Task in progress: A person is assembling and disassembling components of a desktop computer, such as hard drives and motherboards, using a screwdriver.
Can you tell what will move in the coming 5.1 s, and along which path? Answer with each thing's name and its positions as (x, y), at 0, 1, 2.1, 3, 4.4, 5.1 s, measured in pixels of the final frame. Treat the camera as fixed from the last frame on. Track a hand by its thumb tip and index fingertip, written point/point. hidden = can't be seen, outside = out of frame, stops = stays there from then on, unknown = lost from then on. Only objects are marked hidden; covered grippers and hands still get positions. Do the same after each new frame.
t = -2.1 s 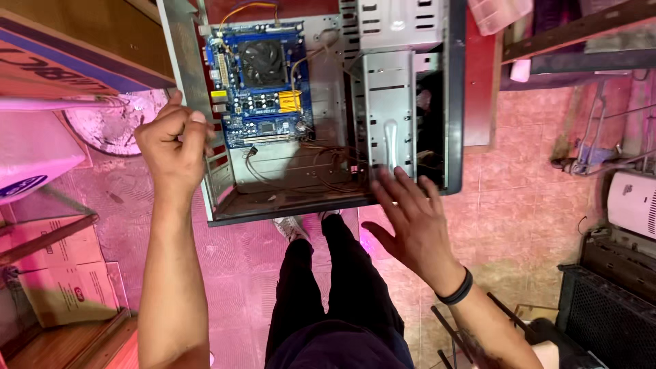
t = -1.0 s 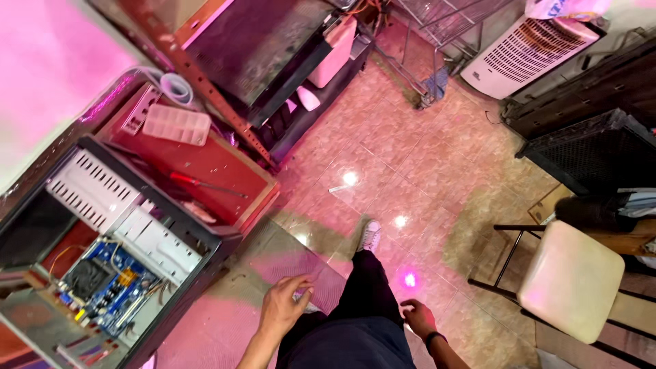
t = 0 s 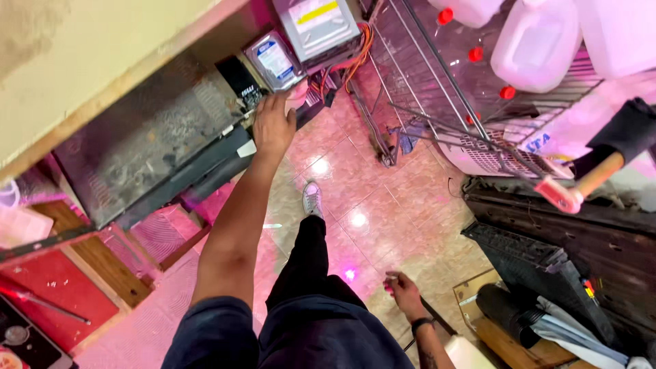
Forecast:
hard disk drive: (275, 62) (260, 81) (285, 296) (304, 154) (275, 210) outside
silver optical drive with yellow label: (318, 23) (318, 23) (318, 23) (334, 14) (301, 65) outside
left hand: (291, 110)/(289, 93) (259, 103)/(245, 83) (270, 320)/(263, 304) (287, 173)/(283, 163) (257, 232)/(254, 222) outside
right hand: (391, 278)/(385, 273) (402, 220)/(397, 218) (322, 56)/(311, 12) (369, 31)/(356, 24) (331, 98)/(339, 87) (132, 358)/(132, 330)

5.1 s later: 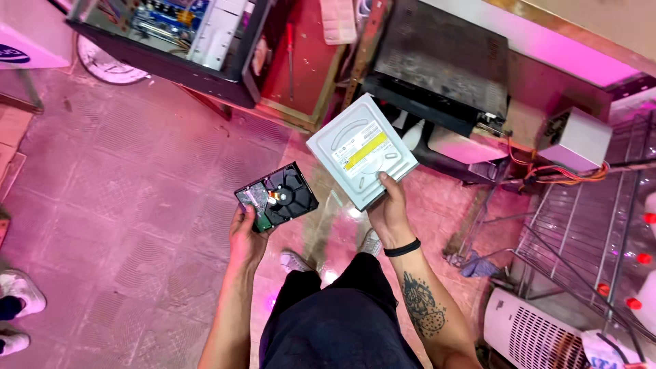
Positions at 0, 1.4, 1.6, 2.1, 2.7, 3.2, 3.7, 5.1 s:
hard disk drive: (277, 197) (201, 14) outside outside (171, 4) (182, 23) (194, 48) (209, 64)
silver optical drive with yellow label: (362, 152) outside stops
left hand: (248, 204)/(252, 199) (168, 11)/(177, 8) outside outside outside (164, 28)/(176, 18) (175, 50)/(187, 36) (196, 64)/(208, 56)
right hand: (379, 166)/(381, 156) (308, 2)/outside outside outside/(235, 8) (176, 26)/(207, 23) (218, 35)/(212, 15) (291, 43)/(304, 31) (258, 90)/(282, 77)

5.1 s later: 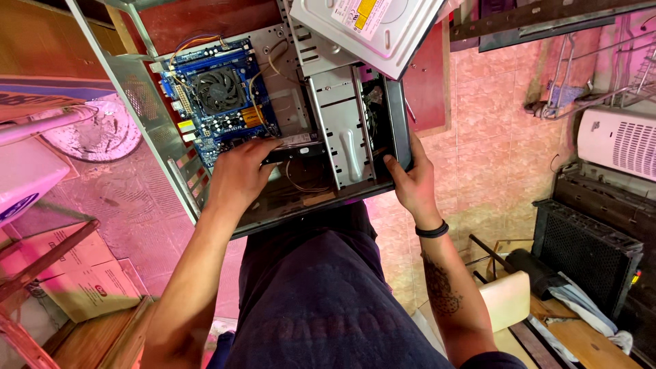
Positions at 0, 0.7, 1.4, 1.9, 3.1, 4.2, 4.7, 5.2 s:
hard disk drive: (289, 150) (256, 150) (284, 149) (296, 138) (310, 136) (320, 142) (312, 145) (308, 143)
left hand: (276, 160)/(281, 141) (239, 174)/(233, 153) (262, 151)/(269, 147) (268, 135)/(274, 128) (303, 146)/(305, 126) (312, 148)/(319, 127) (301, 154)/(307, 134) (302, 151)/(307, 131)
right hand: (384, 157)/(401, 122) (388, 154)/(402, 125) (397, 151)/(407, 128) (387, 150)/(396, 129) (386, 150)/(399, 126) (382, 155)/(397, 127) stops

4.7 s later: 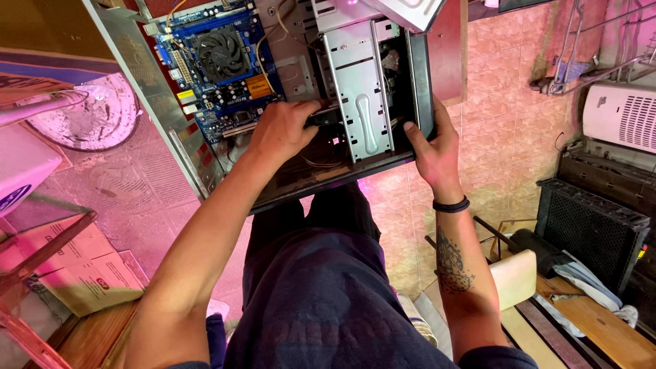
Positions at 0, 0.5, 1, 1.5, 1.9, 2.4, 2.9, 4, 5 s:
left hand: (313, 127)/(319, 105) (314, 124)/(319, 101) (317, 126)/(324, 107) (311, 127)/(319, 105) (306, 133)/(317, 104) (308, 131)/(318, 103) (307, 131)/(320, 103) (312, 129)/(317, 107) (335, 125)/(330, 110)
right hand: (404, 121)/(423, 88) (402, 123)/(425, 83) (401, 126)/(424, 84) (404, 122)/(433, 77) (394, 86)/(398, 98) (388, 104)/(397, 106) (387, 98)/(395, 100) (392, 96)/(389, 92) (430, 73)/(407, 61)

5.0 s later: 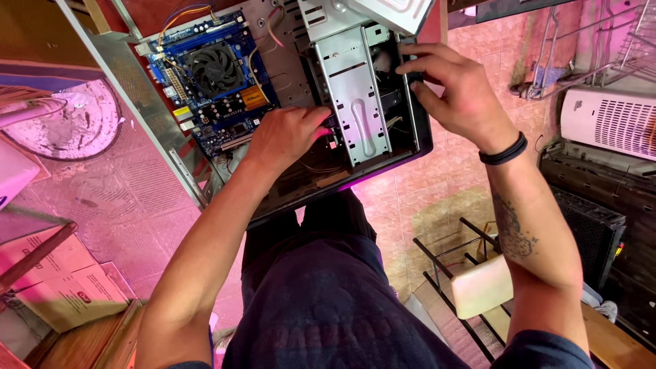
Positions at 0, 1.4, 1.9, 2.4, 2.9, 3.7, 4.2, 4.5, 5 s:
hard disk drive: (326, 122) (317, 123) (318, 125) (317, 124) (316, 124) (313, 125) (310, 129) (308, 132) (302, 135)
left hand: (328, 132)/(322, 117) (308, 134)/(308, 115) (310, 134)/(312, 116) (303, 133)/(309, 115) (302, 134)/(308, 115) (308, 135)/(315, 112) (306, 137)/(311, 119) (307, 142)/(312, 121) (302, 144)/(304, 124)
right hand: (421, 82)/(398, 70) (395, 111)/(392, 97) (390, 108)/(391, 105) (390, 109)/(387, 106) (390, 109)/(387, 107) (389, 110)/(391, 112) (469, 104)/(468, 99) (425, 108)/(426, 105) (423, 54)/(424, 49)

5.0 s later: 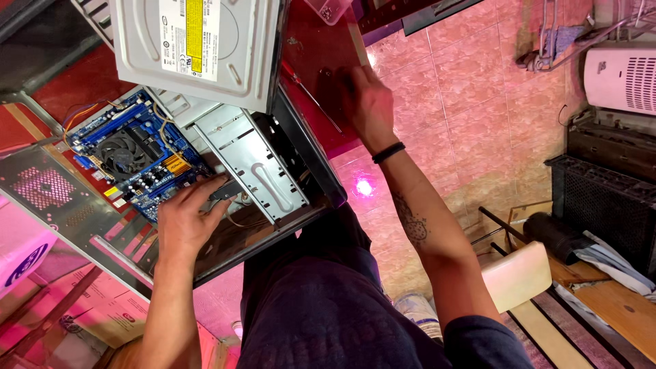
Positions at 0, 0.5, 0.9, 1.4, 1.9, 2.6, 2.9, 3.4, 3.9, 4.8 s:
hard disk drive: (226, 190) (230, 187) (232, 184) (235, 182) (235, 182) (237, 182) (239, 182) (239, 181) (238, 181) (233, 184)
small screw: (323, 73) (323, 73) (340, 83) (256, 177) (249, 179) (259, 173) (261, 170) (248, 164) (254, 171) hidden
right hand: (342, 81)/(343, 75) (354, 79)/(348, 72) (353, 79)/(347, 76) (283, 162)/(282, 164) (270, 166)/(277, 165) (281, 159)/(288, 162) (287, 159)/(291, 160) (276, 156)/(284, 158) (275, 154)/(283, 159) (323, 120)/(326, 96)

